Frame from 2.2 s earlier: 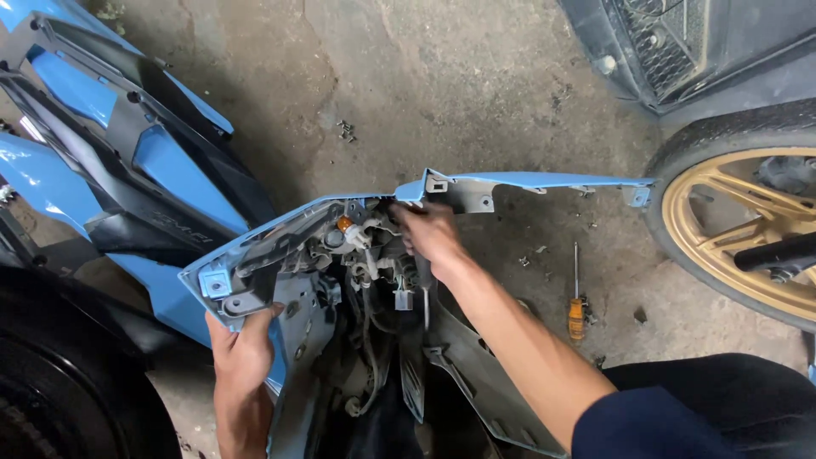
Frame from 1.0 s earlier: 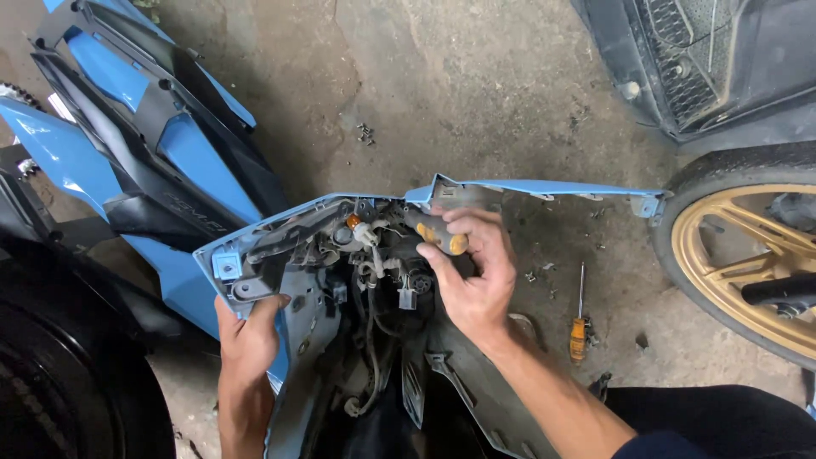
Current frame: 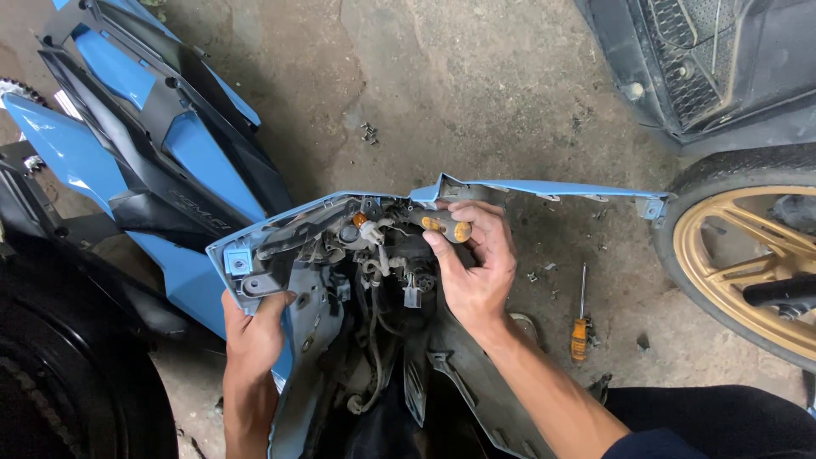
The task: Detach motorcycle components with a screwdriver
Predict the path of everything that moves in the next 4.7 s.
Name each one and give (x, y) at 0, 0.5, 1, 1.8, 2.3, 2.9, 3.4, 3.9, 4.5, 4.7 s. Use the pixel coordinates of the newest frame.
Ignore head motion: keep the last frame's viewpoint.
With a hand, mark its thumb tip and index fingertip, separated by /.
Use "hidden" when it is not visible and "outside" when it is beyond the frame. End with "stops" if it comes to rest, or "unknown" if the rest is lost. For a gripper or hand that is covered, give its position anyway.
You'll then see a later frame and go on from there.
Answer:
black and orange screwdriver: (431, 224) (431, 226) (427, 222) (427, 225) (419, 234) (432, 222) (440, 269) (437, 276) (437, 280) (474, 291)
left hand: (287, 290)/(282, 291) (287, 291)/(283, 290) (286, 291)/(282, 295) (288, 292)/(279, 300) (290, 291)/(284, 292) (288, 294)/(281, 297) (287, 291)/(287, 294) (289, 293)/(292, 287) (283, 291)/(273, 293) (273, 285)/(262, 266)
right hand: (429, 233)/(453, 220) (421, 241)/(461, 231) (444, 245)/(439, 211) (414, 249)/(432, 236) (413, 258)/(416, 238) (447, 245)/(451, 221) (430, 228)/(429, 220) (406, 214)/(413, 232) (405, 215)/(406, 213) (432, 222)/(427, 219)

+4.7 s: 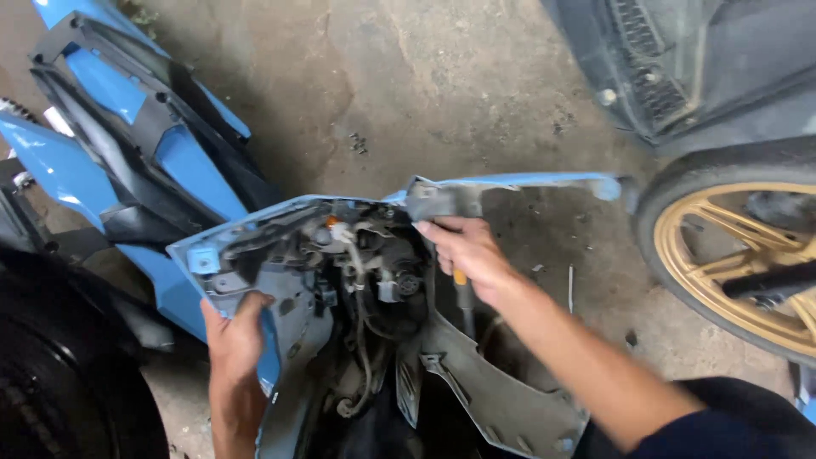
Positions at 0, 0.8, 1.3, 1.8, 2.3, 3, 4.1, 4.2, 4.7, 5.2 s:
black and orange screwdriver: (463, 293) outside (631, 420) (586, 377) (576, 364) (617, 373) hidden hidden (622, 380) (623, 380)
blue front fairing with headlight and wiring: (372, 283) hidden hidden hidden (293, 254) (295, 256) stops
right hand: (420, 228)/(415, 224) outside (641, 362)/(627, 359) (594, 330)/(590, 332) (582, 319)/(578, 317) (614, 319)/(609, 315) (597, 324)/(592, 324) (596, 331)/(591, 324) (585, 331)/(584, 328) (593, 328)/(590, 327)

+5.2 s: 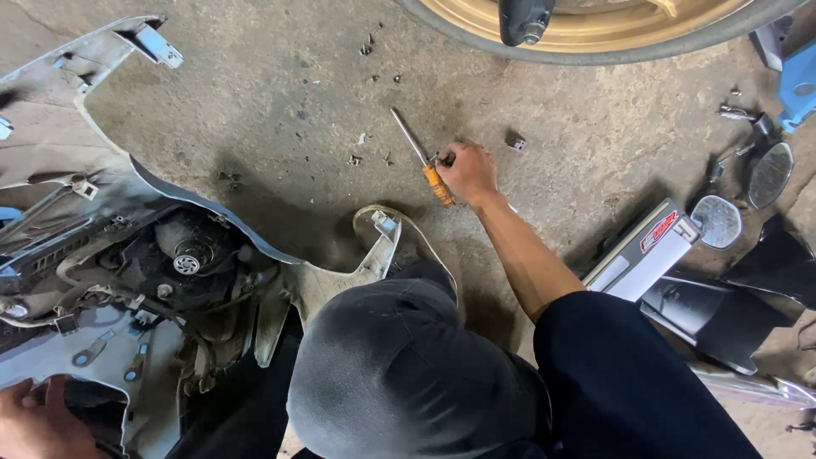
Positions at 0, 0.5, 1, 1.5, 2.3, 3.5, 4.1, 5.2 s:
black and orange screwdriver: (495, 193) hidden hidden hidden (484, 208) hidden hidden hidden
blue front fairing with headlight and wiring: (150, 274) (151, 275) (152, 277) (152, 276) (155, 274) (148, 316) (125, 341) (110, 366)
left hand: (60, 375)/(30, 379) (64, 375)/(31, 378) (63, 373)/(35, 381) (64, 373)/(34, 377) (66, 370)/(42, 373) (17, 383)/outside outside outside
right hand: (437, 163)/(440, 161) (442, 159)/(441, 155) (456, 152)/(448, 150) (451, 171)/(451, 166) (497, 173)/(497, 170) (36, 330)/(15, 322) (43, 276)/(66, 282) outside

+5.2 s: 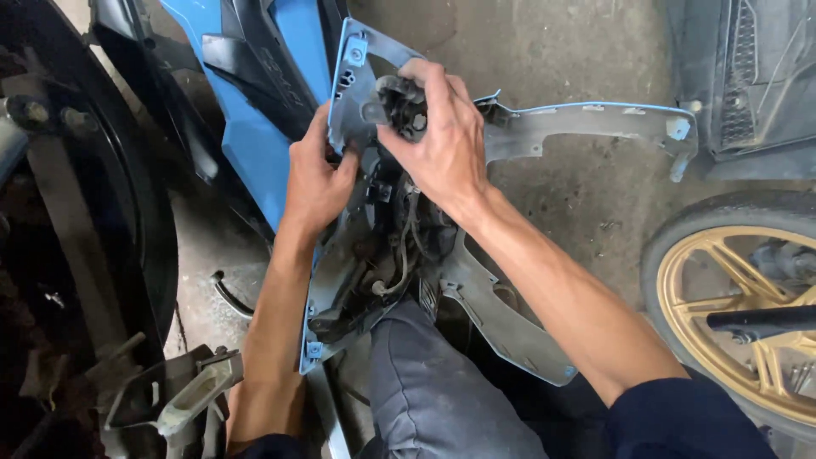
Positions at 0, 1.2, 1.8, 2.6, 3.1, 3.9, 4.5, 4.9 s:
blue front fairing with headlight and wiring: (414, 217) (440, 250) (440, 216) (590, 282) (541, 308) (466, 338) stops
clear turn signal lamp housing: (400, 102) hidden outside (802, 317) (682, 275) (402, 178) (388, 180) (366, 169)
left hand: (356, 141)/(354, 103) (346, 184)/(342, 158) (354, 204)/(354, 184) (392, 299)/(372, 234) (371, 326)/(354, 287) (351, 322)/(311, 271) (350, 300)/(348, 266) (306, 262)/(322, 215)

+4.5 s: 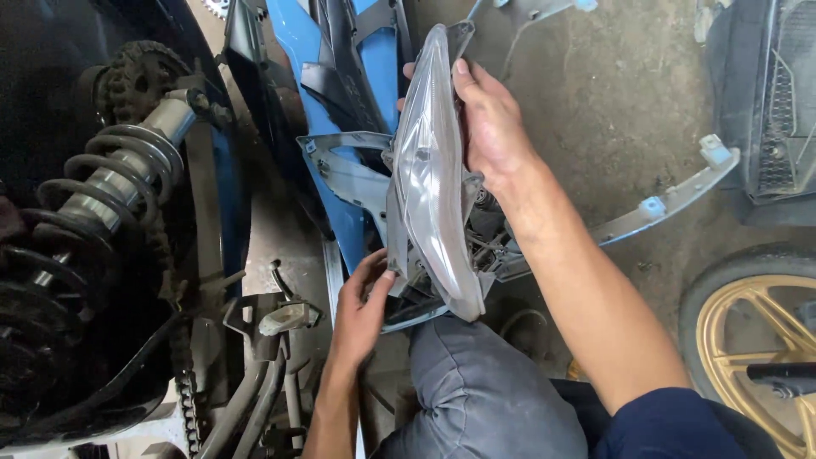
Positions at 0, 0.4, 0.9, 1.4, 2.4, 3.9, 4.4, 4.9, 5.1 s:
blue front fairing with headlight and wiring: (474, 236) (474, 236) (474, 236) (508, 201) (485, 183) (480, 194) (482, 193) (485, 193) (523, 198)
clear turn signal lamp housing: (433, 172) (418, 161) (355, 88) (404, 19) (452, 40) (459, 24) (457, 20) (456, 28) (456, 28)
left hand: (388, 273)/(389, 249) (358, 233)/(374, 201) (336, 136)/(320, 123) (376, 41)/(364, 29) (433, 30)/(440, 12) (460, 58)/(421, 44) (457, 64)/(449, 61) (451, 72)/(445, 48) (423, 211)/(413, 184)
right hand: (457, 63)/(424, 61) (457, 55)/(424, 46) (537, 243)/(558, 218) (562, 327)/(596, 317) (534, 345)/(566, 342) (561, 355)/(552, 347) unknown

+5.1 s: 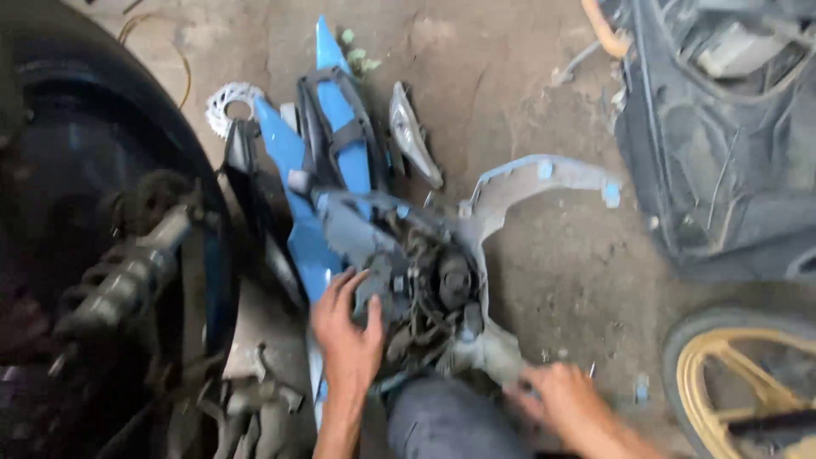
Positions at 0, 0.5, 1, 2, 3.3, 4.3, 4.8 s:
blue front fairing with headlight and wiring: (431, 283) (425, 287) (412, 272) (428, 272) (445, 260) (465, 267) (460, 270)
left hand: (372, 293)/(365, 270) (355, 336)/(307, 313) (338, 319)/(322, 290) (353, 309)/(348, 287) (388, 273)/(385, 253) (427, 317)/(413, 299) (425, 311)/(409, 298)
right hand: (509, 390)/(520, 384) (511, 397)/(527, 398) (355, 343)/(356, 312) (355, 339)/(352, 305) (461, 309)/(448, 272) (464, 305)/(457, 263) (461, 307)/(451, 267)

